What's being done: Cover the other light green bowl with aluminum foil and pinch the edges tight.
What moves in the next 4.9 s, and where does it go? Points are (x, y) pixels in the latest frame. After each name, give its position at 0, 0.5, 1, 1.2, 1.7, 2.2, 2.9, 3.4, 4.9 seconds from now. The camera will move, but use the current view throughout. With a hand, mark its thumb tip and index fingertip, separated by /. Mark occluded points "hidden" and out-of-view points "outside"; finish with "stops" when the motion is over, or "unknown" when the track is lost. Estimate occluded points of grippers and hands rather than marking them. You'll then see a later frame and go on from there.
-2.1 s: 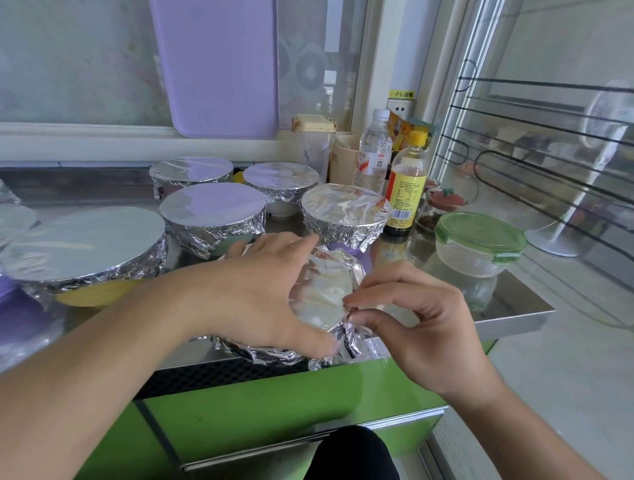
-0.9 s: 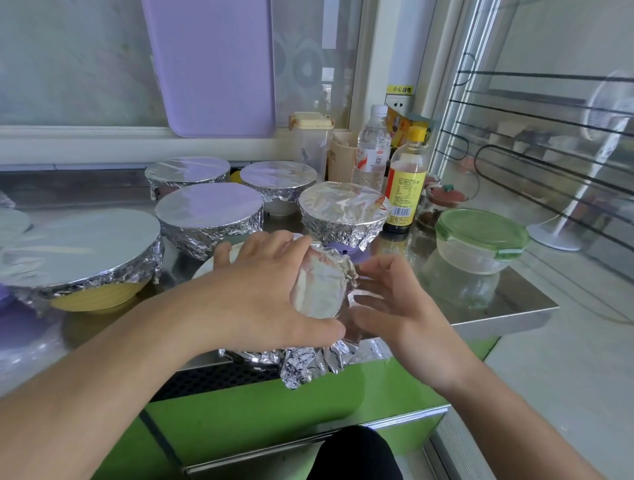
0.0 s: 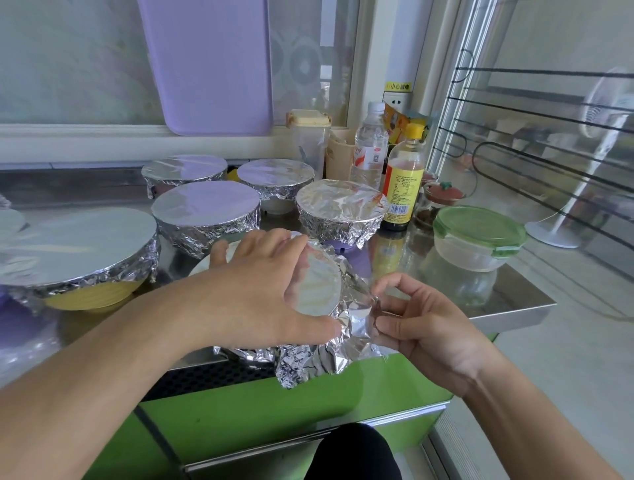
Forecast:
left hand: (343, 329)/(314, 255) (342, 331)/(314, 239) (341, 330)/(314, 247) (343, 332)/(314, 237) (341, 332)/(314, 237) (341, 333)/(311, 233) (344, 324)/(307, 232) (345, 326)/(307, 235) (343, 333)/(306, 229)
right hand: (376, 333)/(373, 300) (373, 329)/(368, 285) (355, 315)/(361, 316) (342, 315)/(353, 304) (332, 339)/(347, 335) (335, 277)/(352, 305) (312, 363)/(338, 363) (348, 355)/(362, 342) (385, 277)/(368, 264)

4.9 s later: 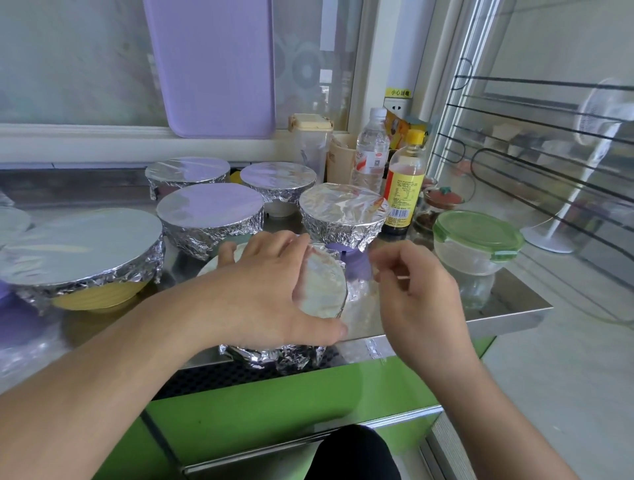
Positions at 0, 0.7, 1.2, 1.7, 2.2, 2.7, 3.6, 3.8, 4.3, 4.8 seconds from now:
left hand: (349, 334)/(311, 232) (342, 343)/(302, 227) (331, 350)/(309, 232) (315, 367)/(313, 231) (341, 332)/(292, 223) (330, 336)/(294, 230) stops
right hand: (388, 279)/(372, 266) (342, 264)/(360, 286) (339, 244)/(366, 271) (329, 231)/(354, 261) (329, 252)/(343, 286) (355, 263)/(348, 274) (328, 247)/(342, 280) (327, 248)/(336, 280) (343, 236)/(323, 254) (339, 247)/(328, 241)

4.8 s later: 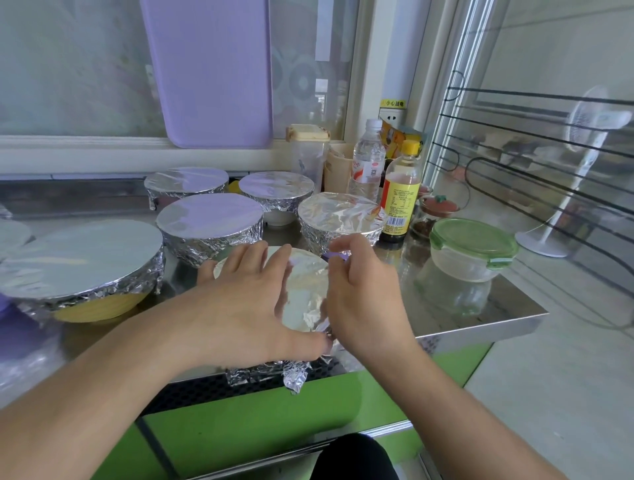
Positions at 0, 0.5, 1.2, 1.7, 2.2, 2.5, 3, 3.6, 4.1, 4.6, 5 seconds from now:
left hand: (332, 347)/(289, 242) (326, 345)/(293, 245) (323, 347)/(292, 245) (327, 345)/(297, 247) (328, 344)/(296, 248) (332, 346)/(295, 247) (330, 346)/(295, 246) (318, 361)/(292, 228) (317, 356)/(309, 233) (309, 361)/(306, 231) (313, 360)/(303, 227)
right hand: (338, 257)/(327, 251) (372, 287)/(363, 276) (354, 308)/(335, 271) (352, 331)/(308, 278) (346, 356)/(347, 362) (295, 366)/(296, 375) (278, 380)/(312, 400) (343, 266)/(355, 295) (345, 251)/(366, 278) (344, 253)/(365, 283) (342, 263)/(363, 286)

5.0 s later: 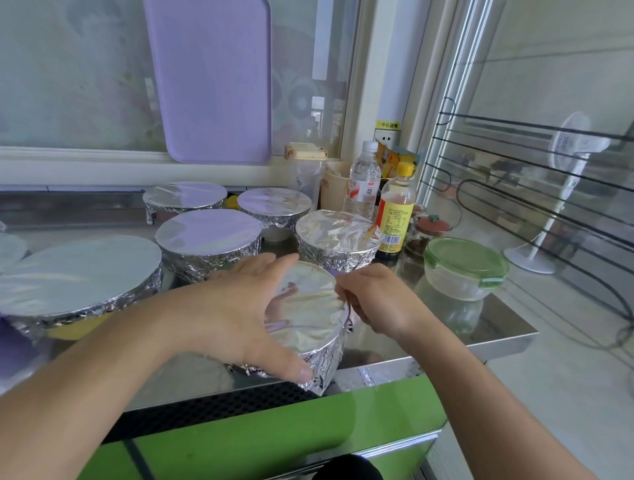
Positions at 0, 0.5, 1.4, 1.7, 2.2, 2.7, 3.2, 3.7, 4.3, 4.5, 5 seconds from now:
light green bowl covered with aluminum foil: (280, 316) (277, 310) (274, 305) stops
left hand: (312, 381)/(303, 247) (314, 375)/(278, 243) (328, 333)/(275, 249) (327, 334)/(276, 250) (326, 334)/(276, 249) (326, 334)/(277, 249) (325, 335)/(277, 251) (324, 336)/(275, 251) (325, 337)/(278, 259) stops
right hand: (339, 282)/(360, 305) (345, 294)/(365, 317) (338, 286)/(352, 303) (353, 284)/(364, 322) (336, 325)/(337, 334) (348, 298)/(323, 289) (349, 305)/(348, 291) (356, 322)/(369, 300) (340, 313)/(348, 306) (340, 307)/(349, 313) (343, 344)/(345, 340)

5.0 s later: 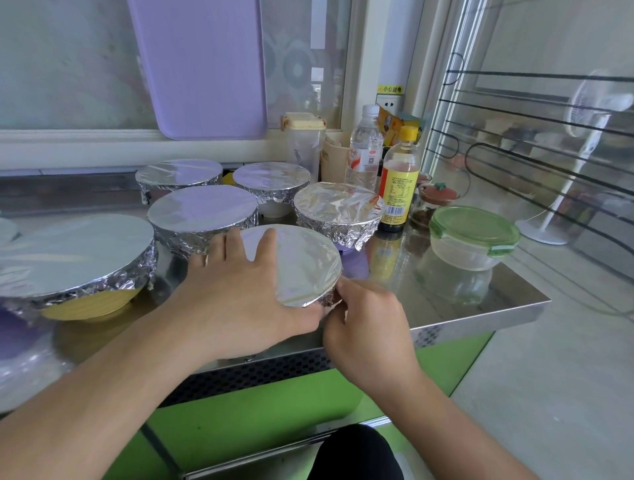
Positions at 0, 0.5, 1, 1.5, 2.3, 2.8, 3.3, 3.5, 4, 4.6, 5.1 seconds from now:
left hand: (325, 309)/(274, 228) (325, 310)/(272, 225) (319, 318)/(276, 221) (314, 330)/(287, 225) (293, 346)/(212, 222) (290, 337)/(202, 230) (302, 341)/(243, 246) (300, 342)/(246, 249) (283, 344)/(233, 243) (289, 323)/(238, 243) (311, 335)/(219, 242)
right hand: (344, 317)/(346, 313) (365, 311)/(343, 301) (324, 235)/(325, 239) (329, 221)/(312, 237) (326, 234)/(303, 231) (307, 329)/(316, 233) (299, 336)/(306, 246) (304, 343)/(299, 255) (317, 327)/(312, 234) (299, 340)/(307, 248) (285, 330)/(310, 241)

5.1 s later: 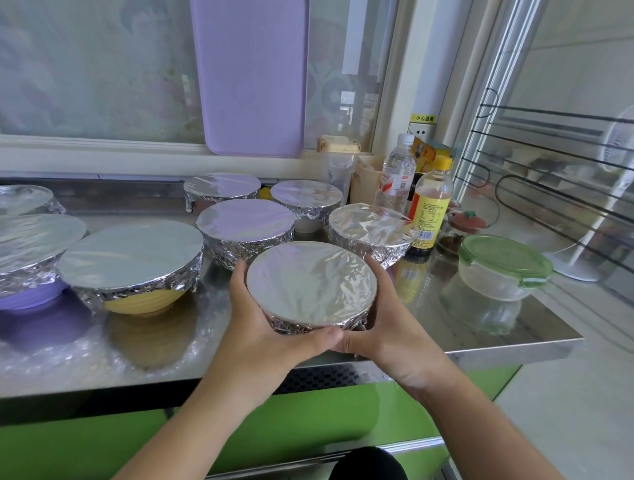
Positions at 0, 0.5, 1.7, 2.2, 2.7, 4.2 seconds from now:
left hand: (349, 348)/(266, 254) (334, 349)/(282, 267) (339, 359)/(294, 264) (341, 347)/(283, 261) (333, 343)/(278, 266) (329, 346)/(279, 270)
right hand: (321, 341)/(348, 259) (338, 361)/(343, 269) (331, 347)/(344, 269) (331, 337)/(335, 266) (323, 335)/(332, 274) (316, 350)/(329, 289)

